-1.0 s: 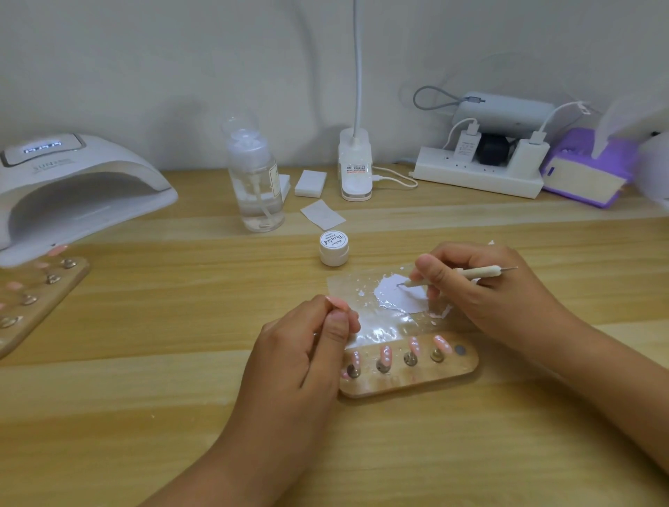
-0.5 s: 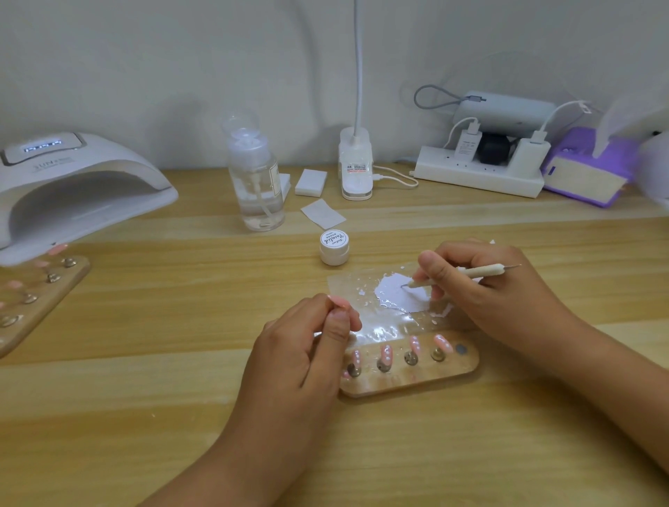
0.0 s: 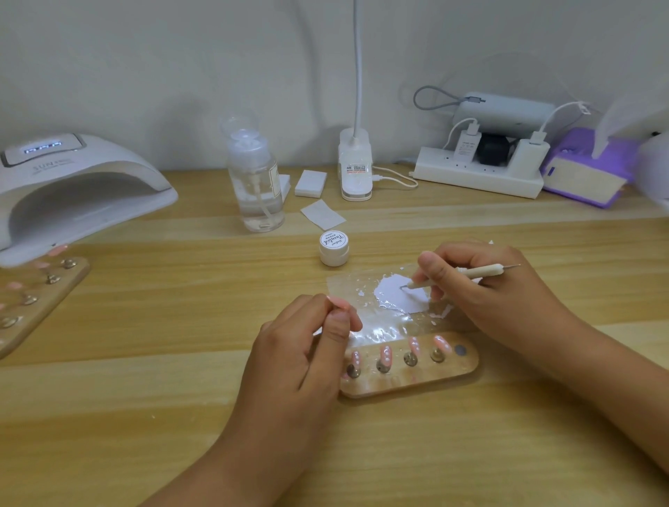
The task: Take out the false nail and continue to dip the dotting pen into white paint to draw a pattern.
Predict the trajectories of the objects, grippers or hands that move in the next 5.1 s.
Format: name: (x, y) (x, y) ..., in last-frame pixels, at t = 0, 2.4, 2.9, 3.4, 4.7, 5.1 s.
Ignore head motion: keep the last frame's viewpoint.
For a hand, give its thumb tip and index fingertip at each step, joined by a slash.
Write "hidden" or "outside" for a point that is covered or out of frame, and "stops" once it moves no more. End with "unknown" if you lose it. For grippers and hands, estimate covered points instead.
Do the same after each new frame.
white dotting pen: (461, 275) hidden hidden (517, 299) (449, 264) (449, 267)
pink false nail on a metal holder: (340, 304) (392, 341) (392, 342) (392, 340) (368, 325) (365, 322)
left hand: (343, 305)/(367, 334) (387, 332)/(410, 351) (390, 335)/(414, 357) (388, 334)/(407, 355) (370, 314)/(392, 329) (370, 314)/(388, 327)

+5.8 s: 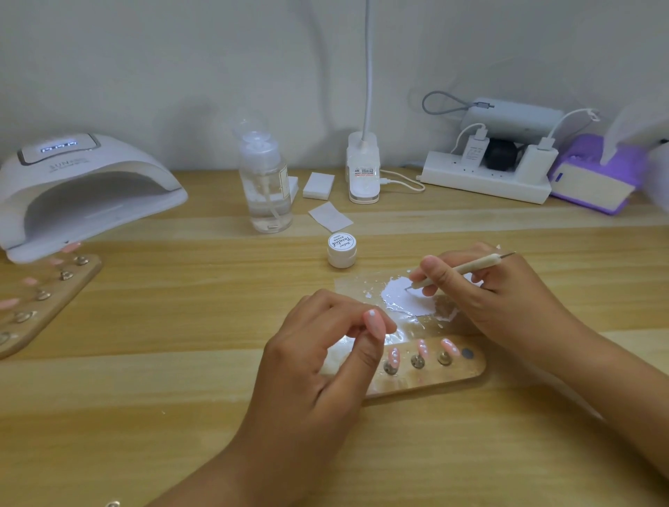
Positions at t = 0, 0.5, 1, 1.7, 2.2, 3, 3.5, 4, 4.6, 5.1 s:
white dotting pen: (460, 270) (539, 250) (533, 309) (528, 308) (527, 308) (529, 298) (535, 242) (510, 254) (467, 276) (470, 276)
pink false nail on a metal holder: (375, 324) (384, 327) (392, 335) (396, 341) (396, 340) (397, 340) (393, 337) stops
left hand: (383, 313)/(398, 330) (388, 323)/(406, 338) (399, 331)/(411, 345) (407, 334)/(426, 358) (402, 335)/(427, 358) (399, 337)/(416, 354) (396, 329)/(409, 336) (393, 327)/(408, 336) (393, 325)/(415, 336) (393, 327)/(407, 339)
right hand: (427, 254)/(412, 281) (456, 211)/(445, 253) (416, 276)/(432, 326) (412, 277)/(425, 330) (412, 273)/(426, 329) (423, 260)/(439, 320) (448, 207)/(444, 263) (430, 244)/(452, 271) (421, 259)/(424, 293) (425, 256)/(423, 287)

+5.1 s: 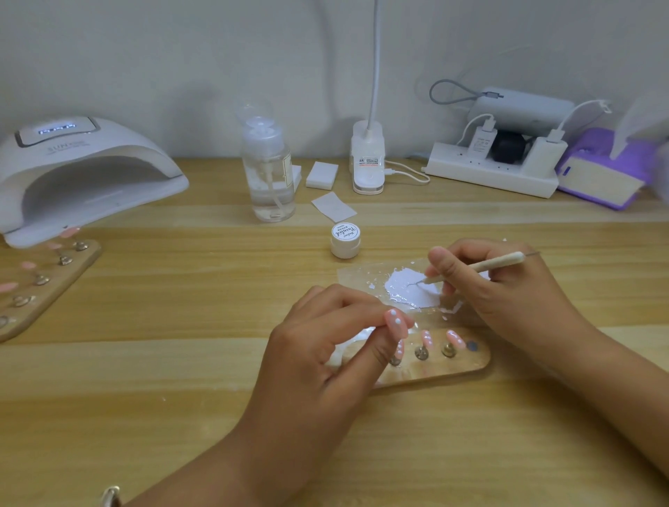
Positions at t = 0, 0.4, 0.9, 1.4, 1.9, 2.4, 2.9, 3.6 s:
white dotting pen: (477, 268) (470, 272) (555, 253) (529, 284) stops
right hand: (431, 246)/(429, 278) (425, 253)/(423, 284) (456, 223)/(463, 272) (433, 250)/(434, 306) (426, 257)/(430, 311) (423, 260)/(429, 311) (414, 255)/(432, 314) (424, 256)/(432, 311)

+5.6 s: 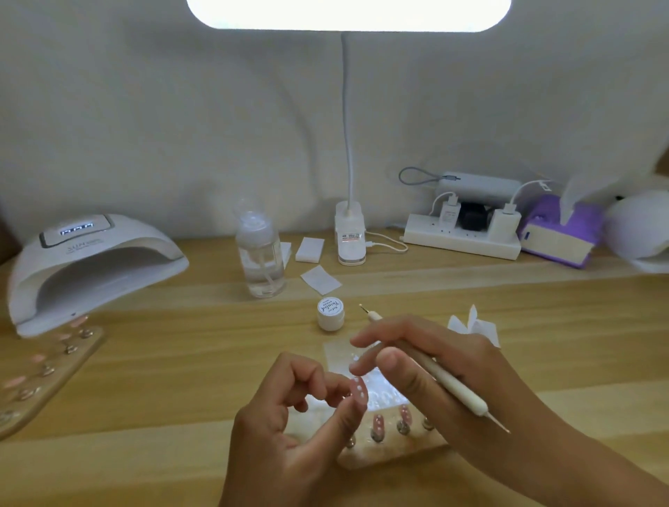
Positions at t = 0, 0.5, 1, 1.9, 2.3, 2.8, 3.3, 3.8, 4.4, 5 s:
white dotting pen: (433, 367) (431, 363) (429, 360) (482, 392) (481, 390) (480, 391) (480, 390) (480, 388) (488, 364) (418, 401)
pink false nail on a metal holder: (359, 391) (354, 394) (344, 404) (348, 437) (350, 437) (351, 439) (352, 438) (352, 440) (347, 435) (349, 454)
left hand: (373, 406)/(327, 399) (370, 404)/(317, 408) (365, 400)/(330, 404) (380, 417)/(386, 415) (381, 415)/(387, 412) (382, 419)/(388, 411) (384, 419)/(388, 413) (381, 419)/(388, 414) (378, 411)/(377, 416) (374, 411)/(318, 394)

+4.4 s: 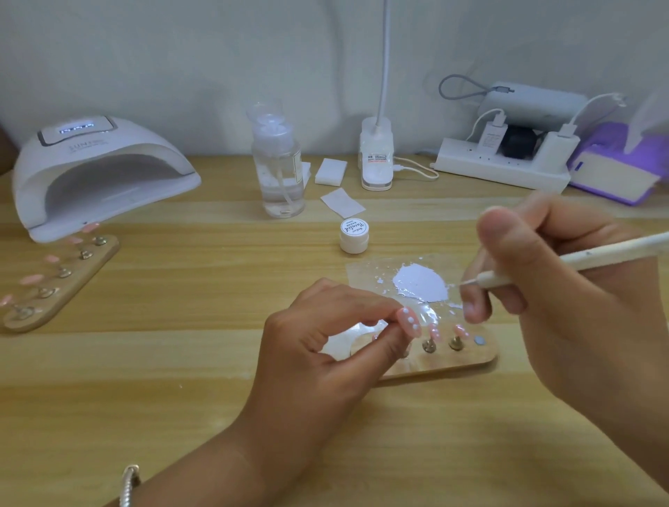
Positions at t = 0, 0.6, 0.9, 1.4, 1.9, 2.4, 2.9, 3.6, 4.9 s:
white dotting pen: (585, 258) (490, 317) (524, 327) (591, 333) (600, 322) (570, 327) (540, 337) (516, 345) (551, 331)
pink false nail on a metal holder: (409, 322) (420, 336) (450, 367) (493, 373) (553, 369) (577, 387) (577, 387) (577, 387) (551, 362)
wooden stand with dotted pink nails: (426, 353) (426, 353) (426, 353) (426, 353) (430, 353) (431, 355) (434, 357) (435, 356) (440, 355)
left hand: (414, 322)/(414, 326) (411, 321)/(351, 298) (423, 339)/(355, 318) (441, 368)/(411, 307) (399, 372)/(383, 338) (404, 376)/(400, 334) (410, 385)/(402, 337) stops
right hand: (500, 208)/(512, 269) (390, 377)/(400, 291) (404, 356)/(415, 298) (428, 363)/(484, 301) (492, 352)/(510, 308) (480, 366)/(497, 322) (466, 350)/(478, 330) (439, 356)/(448, 331) (485, 359)/(493, 330)

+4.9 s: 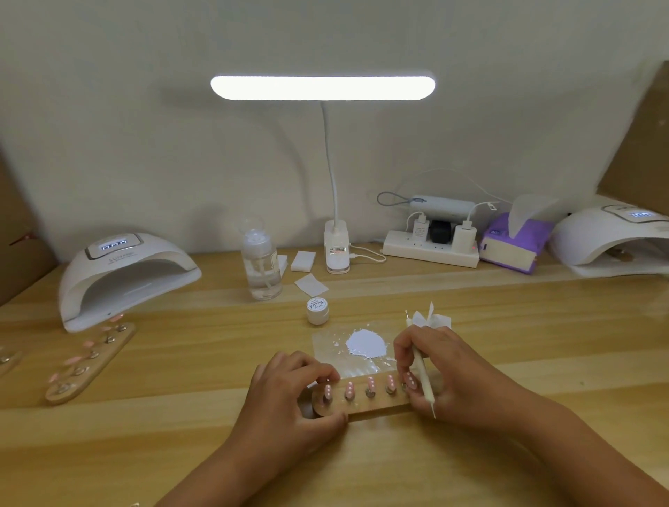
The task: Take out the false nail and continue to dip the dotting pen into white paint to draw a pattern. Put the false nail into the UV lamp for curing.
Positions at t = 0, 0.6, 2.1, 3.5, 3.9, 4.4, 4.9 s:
white dotting pen: (420, 365) (449, 337) (436, 342) hidden hidden hidden hidden
pink false nail on a metal holder: (411, 382) (428, 416) (519, 363) (605, 278) stops
wooden stand with dotted pink nails: (369, 394) (382, 425) (460, 394) (572, 298) stops
wooden stand with false nails: (619, 252) (619, 252) hidden (649, 269) outside outside hidden
left hand: (346, 417)/(346, 384) (353, 439)/(357, 408) (434, 418)/(433, 404) (576, 308)/(554, 291) (572, 302)/(550, 288) stops
right hand: (404, 396)/(400, 371) (426, 333)/(423, 332) (583, 257)/(586, 264) (639, 273)/(665, 281) (661, 275)/outside (661, 277)/(655, 287) (668, 278)/outside

